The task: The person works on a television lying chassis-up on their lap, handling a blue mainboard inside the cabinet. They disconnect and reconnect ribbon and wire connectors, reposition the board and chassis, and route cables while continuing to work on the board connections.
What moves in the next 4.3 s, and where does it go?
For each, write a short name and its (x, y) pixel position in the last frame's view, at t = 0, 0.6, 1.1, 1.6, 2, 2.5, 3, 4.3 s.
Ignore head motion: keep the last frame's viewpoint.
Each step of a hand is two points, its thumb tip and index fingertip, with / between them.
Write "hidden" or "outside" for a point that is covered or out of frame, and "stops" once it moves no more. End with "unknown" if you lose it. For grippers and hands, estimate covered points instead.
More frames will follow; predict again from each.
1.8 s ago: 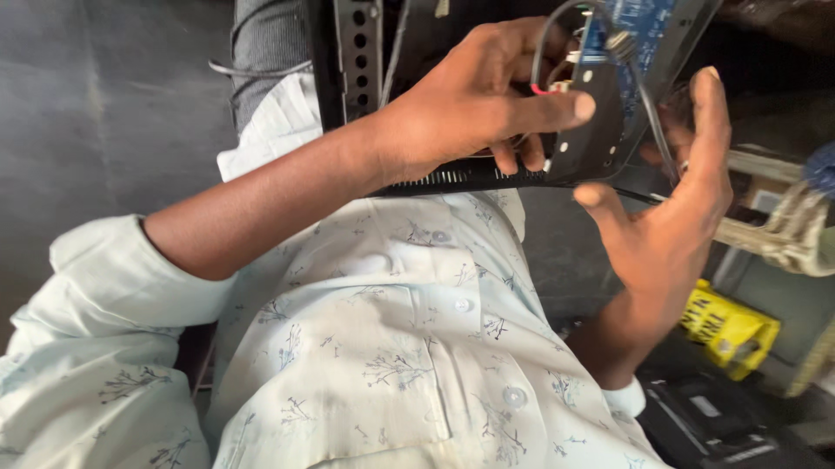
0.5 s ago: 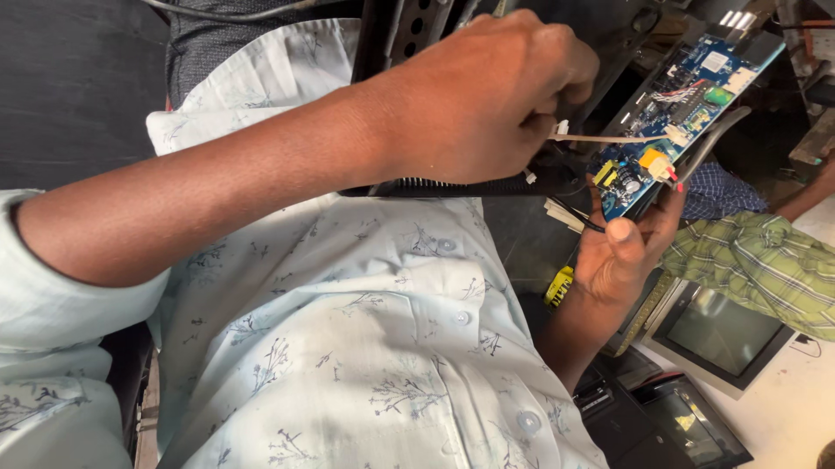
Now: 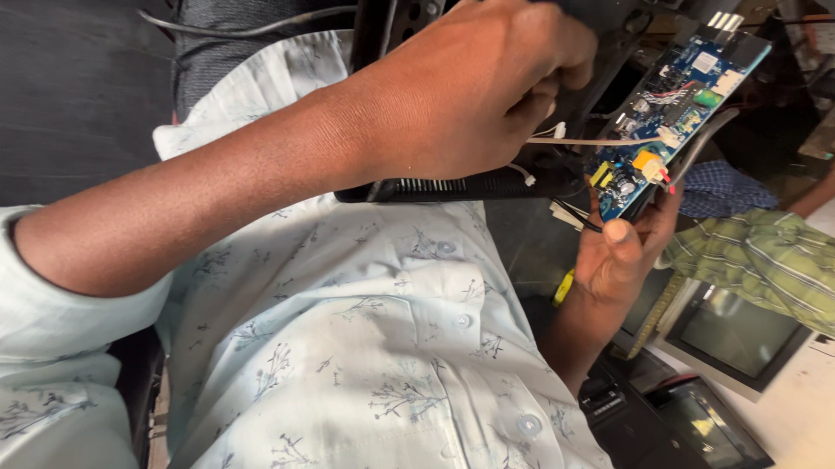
blue TV mainboard: (672, 120) (629, 122) (648, 125) (670, 124) (668, 124) (655, 133) (590, 146) (591, 150)
left hand: (532, 94)/(551, 87) outside (544, 112)/(552, 99) (570, 171)/(613, 152) (504, 214)/(536, 185) (493, 278)/(503, 269) (429, 172)/(455, 146) (429, 165)/(455, 147)
right hand: (619, 224)/(660, 157) (589, 221)/(621, 145) (603, 227)/(639, 151) (610, 228)/(645, 164) (610, 235)/(654, 166) (604, 237)/(642, 164) (583, 223)/(604, 140) (587, 223)/(602, 138)

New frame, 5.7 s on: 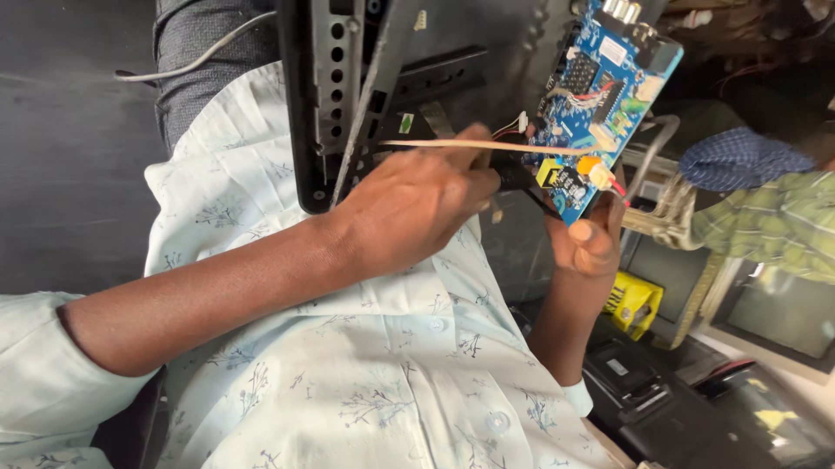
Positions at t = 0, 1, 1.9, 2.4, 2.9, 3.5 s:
blue TV mainboard: (603, 111) (571, 116) (563, 119) (567, 125) (578, 121) (573, 119)
thin cable with white connector: (496, 214) hidden hidden (497, 249) (509, 204) (524, 145)
left hand: (469, 207)/(475, 195) (479, 204)/(482, 206) (469, 191)/(479, 187) (473, 231)/(478, 233) (503, 176)/(491, 171) (500, 153)/(507, 146)
right hand: (577, 227)/(587, 132) (553, 221)/(567, 129) (545, 219)/(564, 131) (545, 226)/(575, 126) (542, 232)/(566, 139) (534, 229)/(568, 141)

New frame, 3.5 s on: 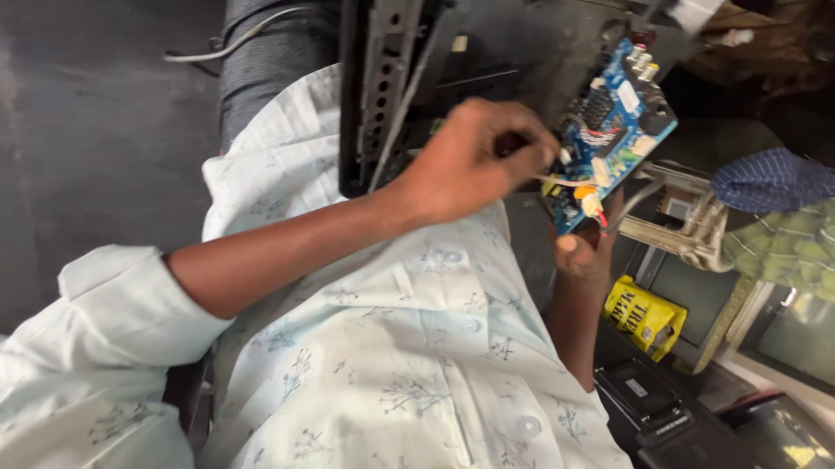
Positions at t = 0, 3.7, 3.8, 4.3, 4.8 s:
right hand: (567, 239)/(604, 155) (101, 397)/(67, 413) (98, 391)/(62, 406) (110, 370)/(43, 392) (193, 330)/(144, 314)

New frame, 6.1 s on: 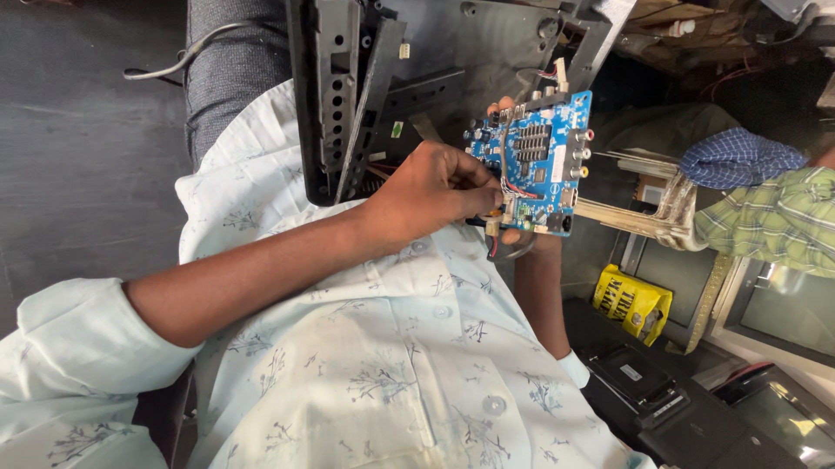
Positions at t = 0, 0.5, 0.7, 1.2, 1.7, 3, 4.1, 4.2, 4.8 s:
blue TV mainboard: (535, 162) (525, 145) (523, 140) (518, 139) (513, 145) (509, 147) (513, 144) stops
thin cable with white connector: (498, 199) (497, 190) (496, 189) (491, 186) (488, 186) (484, 191) (491, 191) stops
left hand: (494, 202)/(497, 204) (496, 193)/(486, 204) (495, 194)/(485, 198) (489, 187)/(481, 193) (491, 188)/(471, 192) (483, 194)/(477, 199) stops
right hand: (509, 231)/(509, 130) (504, 227)/(498, 135) (503, 221)/(491, 156) (504, 217)/(493, 139) (500, 227)/(503, 114) (505, 231)/(492, 116) (513, 225)/(492, 134) (510, 224)/(493, 141) (501, 226)/(498, 144)

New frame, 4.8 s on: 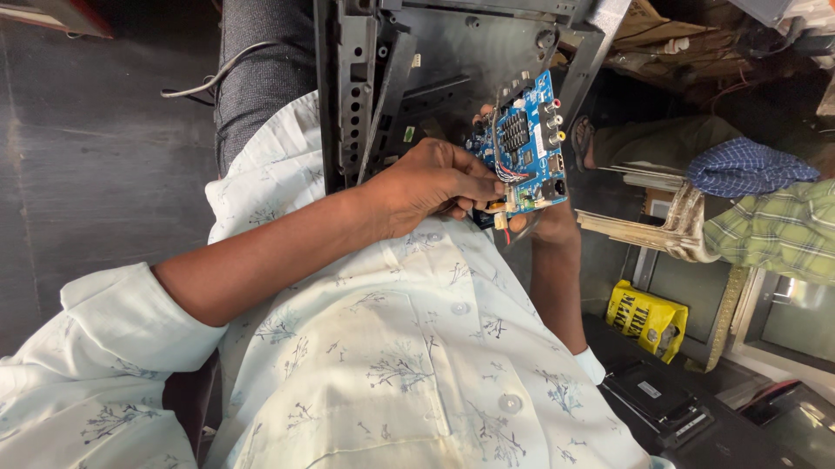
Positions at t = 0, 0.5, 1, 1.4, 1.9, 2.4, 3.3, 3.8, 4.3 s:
blue TV mainboard: (523, 146) (520, 153) (524, 151) (525, 144) (517, 148) (516, 148) (499, 157) (504, 156) (509, 155)
left hand: (502, 190)/(492, 197) (495, 198)/(487, 201) (497, 199)/(493, 201) (495, 193)/(490, 195) (492, 190)/(483, 195) (493, 191)/(485, 194) (502, 140)/(506, 138) unknown
right hand: (513, 225)/(507, 149) (508, 238)/(512, 123) (513, 229)/(503, 160) (500, 228)/(520, 120) (500, 228)/(517, 130) (493, 229)/(521, 122) (285, 312)/(213, 261) (111, 448)/(72, 468) (432, 256)/(413, 196)

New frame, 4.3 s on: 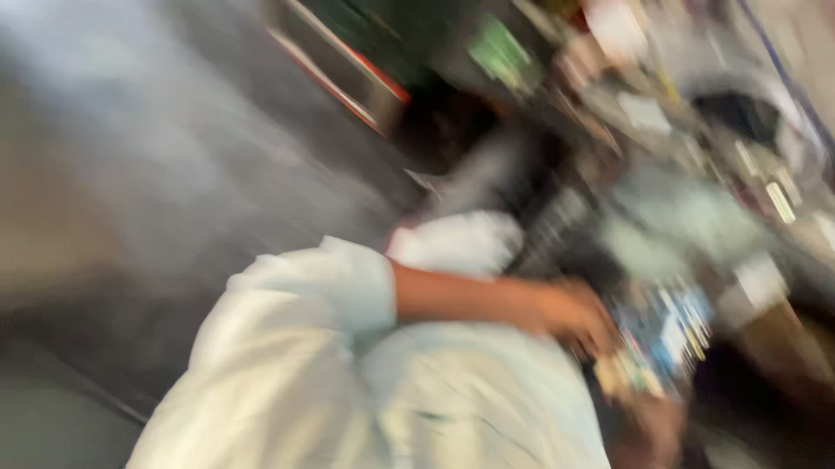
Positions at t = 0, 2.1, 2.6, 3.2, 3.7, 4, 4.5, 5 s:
blue TV mainboard: (656, 336) hidden (642, 346) (638, 341) (627, 331) (630, 327) (632, 326) (619, 325)
thin cable with white connector: hidden hidden (613, 359) (605, 355) (603, 349) (604, 346) (601, 347) (597, 348)
left hand: (614, 358)/(616, 363) (603, 297)/(608, 309) (604, 358)/(605, 366) (598, 345)/(598, 357) (596, 342)/(593, 347) (597, 339)/(593, 344) (599, 344)/(589, 348) (594, 346)/(584, 346)
right hand: (558, 375)/(564, 325) (392, 316)/(359, 254) (611, 393)/(637, 327) (607, 393)/(629, 314) (605, 386)/(617, 313) (606, 387)/(621, 307) (603, 383)/(623, 300) (590, 388)/(616, 307)

